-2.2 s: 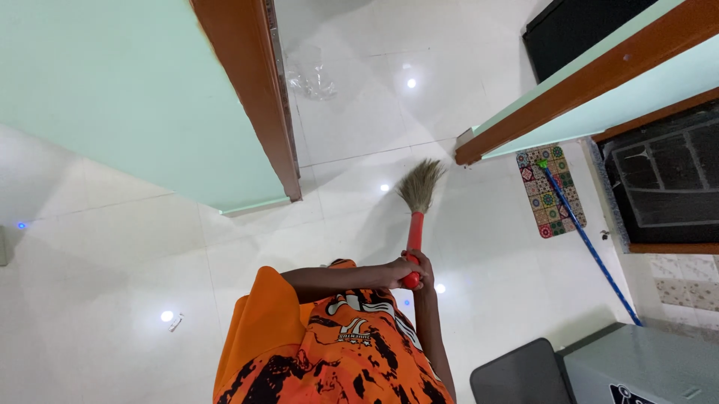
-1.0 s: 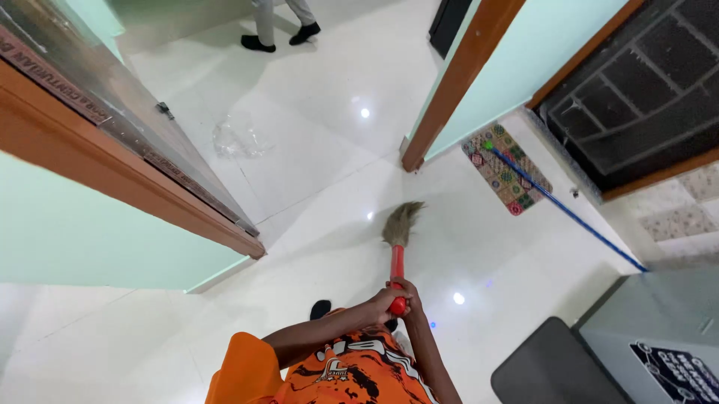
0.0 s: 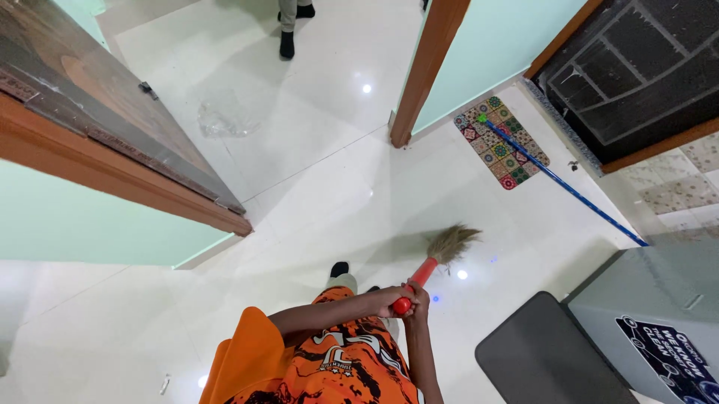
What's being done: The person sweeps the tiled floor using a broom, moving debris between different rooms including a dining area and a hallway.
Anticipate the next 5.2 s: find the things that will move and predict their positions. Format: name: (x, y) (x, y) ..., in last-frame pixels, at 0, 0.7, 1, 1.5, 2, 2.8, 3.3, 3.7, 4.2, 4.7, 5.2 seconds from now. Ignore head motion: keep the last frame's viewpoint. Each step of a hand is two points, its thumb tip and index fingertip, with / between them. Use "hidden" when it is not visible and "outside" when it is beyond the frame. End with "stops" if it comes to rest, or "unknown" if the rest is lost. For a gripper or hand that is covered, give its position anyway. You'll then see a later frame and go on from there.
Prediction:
grass broom with red handle: (430, 263) (344, 244) (334, 309) (309, 290) (306, 314) (321, 347) (315, 351) (330, 325) (287, 266) (310, 298) (317, 255)
left hand: (419, 300)/(416, 303) (368, 290)/(368, 290) (331, 332)/(333, 335) (305, 347)/(309, 349) (321, 365)/(324, 365) outside (327, 391)/(328, 392) (326, 350)/(326, 355) (303, 307)/(306, 312) (310, 318)/(312, 322) (321, 308)/(322, 312)
right hand: (411, 278)/(406, 278) (350, 274)/(345, 272) (332, 313)/(324, 311) (295, 324)/(296, 324) (311, 342)/(305, 340) (313, 383)/(311, 381) (316, 368)/(311, 366) (320, 330)/(315, 330) (288, 289)/(282, 291) (314, 302)/(304, 299) (314, 288)/(310, 288)

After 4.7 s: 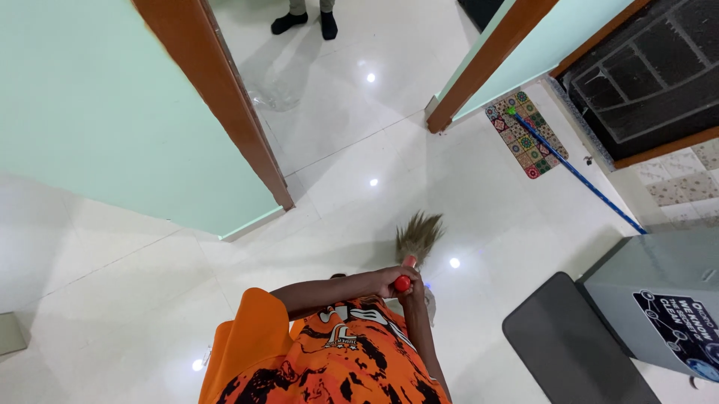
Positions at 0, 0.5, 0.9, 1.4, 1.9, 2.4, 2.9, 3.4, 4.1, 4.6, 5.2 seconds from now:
grass broom with red handle: (411, 257) (424, 217) (448, 234) (493, 279) (491, 260) (521, 314) (557, 277) (585, 333) (641, 310) outside (706, 394)
left hand: (418, 275)/(416, 279) (431, 265)/(429, 270) (463, 273)/(459, 276) (495, 296)/(490, 301) (501, 302)/(496, 306) (516, 327)/(511, 331) (539, 323)/(533, 326) (578, 330)/(567, 334) (625, 343)/(615, 345) outside outside
right hand: (413, 262)/(402, 259) (422, 246)/(414, 247) (452, 254)/(444, 255) (491, 280)/(483, 281) (495, 285)/(485, 281) (512, 319)/(507, 308) (532, 303)/(528, 302) (556, 323)/(551, 321) (616, 325)/(599, 322) outside (674, 397)/(660, 393)

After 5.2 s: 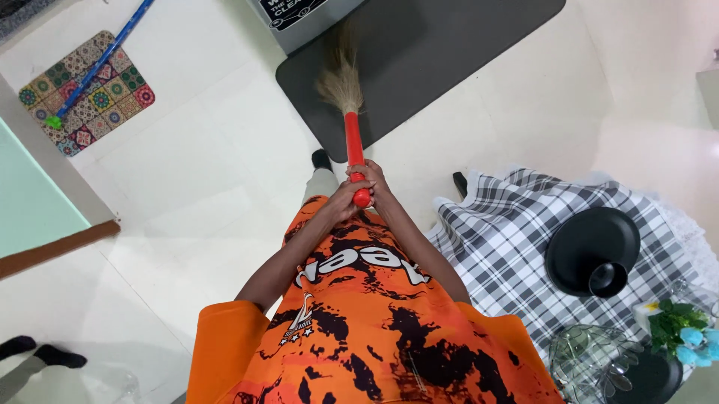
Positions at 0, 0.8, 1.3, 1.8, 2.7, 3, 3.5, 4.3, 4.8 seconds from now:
grass broom with red handle: (351, 116) outside (450, 24) outside outside outside outside outside outside
left hand: (371, 181)/(372, 183) (386, 85)/(383, 90) (438, 64)/(432, 72) (503, 6)/(494, 17) outside outside outside outside outside
right hand: (350, 168)/(352, 164) (376, 56)/(392, 56) (425, 56)/(428, 64) outside/(504, 9) outside outside outside outside outside

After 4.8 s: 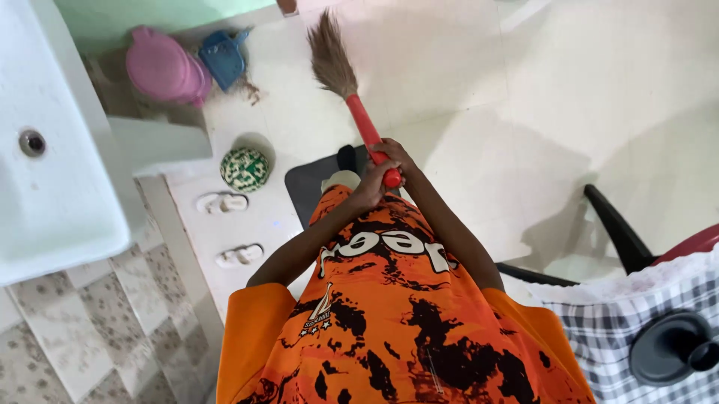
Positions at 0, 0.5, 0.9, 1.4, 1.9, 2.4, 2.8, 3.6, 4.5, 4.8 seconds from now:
grass broom with red handle: (353, 99) (428, 99) (450, 59) (486, 66) (616, 82) (570, 110) (657, 75) (590, 69) (649, 88) (682, 60)
left hand: (394, 162)/(396, 162) (408, 148)/(408, 155) (409, 125)/(412, 130) (478, 108)/(476, 116) (554, 123)/(545, 127) (564, 128)/(554, 136) (605, 93)/(590, 103) (580, 52)/(574, 52) (635, 42)/(624, 45) (666, 46)/(654, 51)
right hand: (373, 146)/(372, 145) (406, 132)/(402, 137) (411, 101)/(418, 105) (462, 94)/(455, 105) (565, 100)/(559, 111) (535, 121)/(521, 130) (603, 87)/(591, 100) (572, 56)/(567, 50) (619, 50)/(596, 71) (646, 42)/(626, 59)

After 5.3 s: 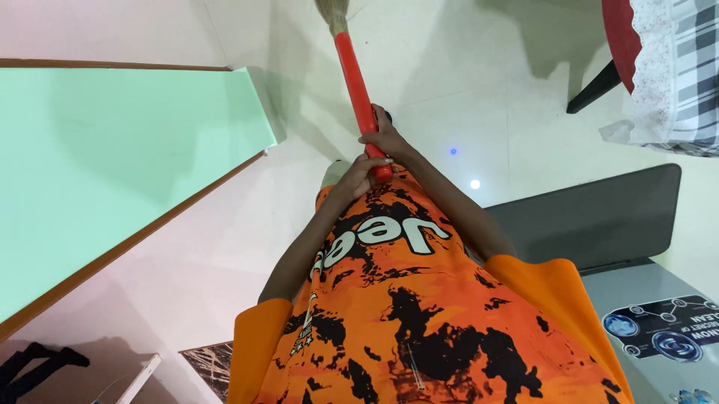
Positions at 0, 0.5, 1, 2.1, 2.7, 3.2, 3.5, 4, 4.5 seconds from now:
grass broom with red handle: (343, 40) (394, 77) outside outside (261, 23) outside (355, 47) (412, 227) (456, 187)
left hand: (386, 159)/(389, 154) (402, 144)/(404, 146) (371, 118)/(373, 115) outside (335, 5)/(340, 7) (423, 28)/(427, 30) (428, 108)/(433, 97) (462, 188)/(471, 174) (496, 164)/(496, 157)
right hand: (361, 139)/(370, 104) (387, 130)/(402, 120) (347, 100)/(358, 66) outside (310, 20)/(311, 19) (399, 11)/(405, 18) (387, 89)/(393, 89) (453, 204)/(455, 198) (469, 175)/(470, 174)

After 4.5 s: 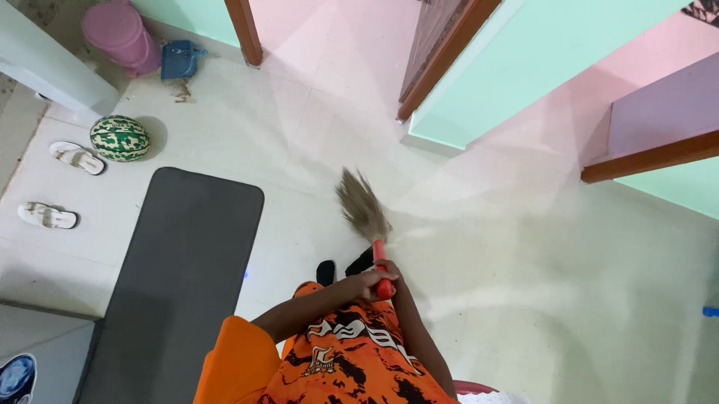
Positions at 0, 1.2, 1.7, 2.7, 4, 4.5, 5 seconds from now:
grass broom with red handle: (377, 241) (409, 176) (429, 166) (344, 124) (373, 52) outside (323, 44)
left hand: (398, 275)/(394, 279) (417, 205)/(413, 209) (415, 197)/(412, 201) (345, 135)/(340, 156) (351, 84)/(351, 90) (336, 39)/(339, 48) (315, 72)/(314, 86)
right hand: (377, 255)/(373, 257) (392, 193)/(392, 201) (407, 175)/(402, 183) (329, 137)/(327, 142) (352, 60)/(347, 71) (325, 25)/(324, 32) (308, 50)/(305, 63)

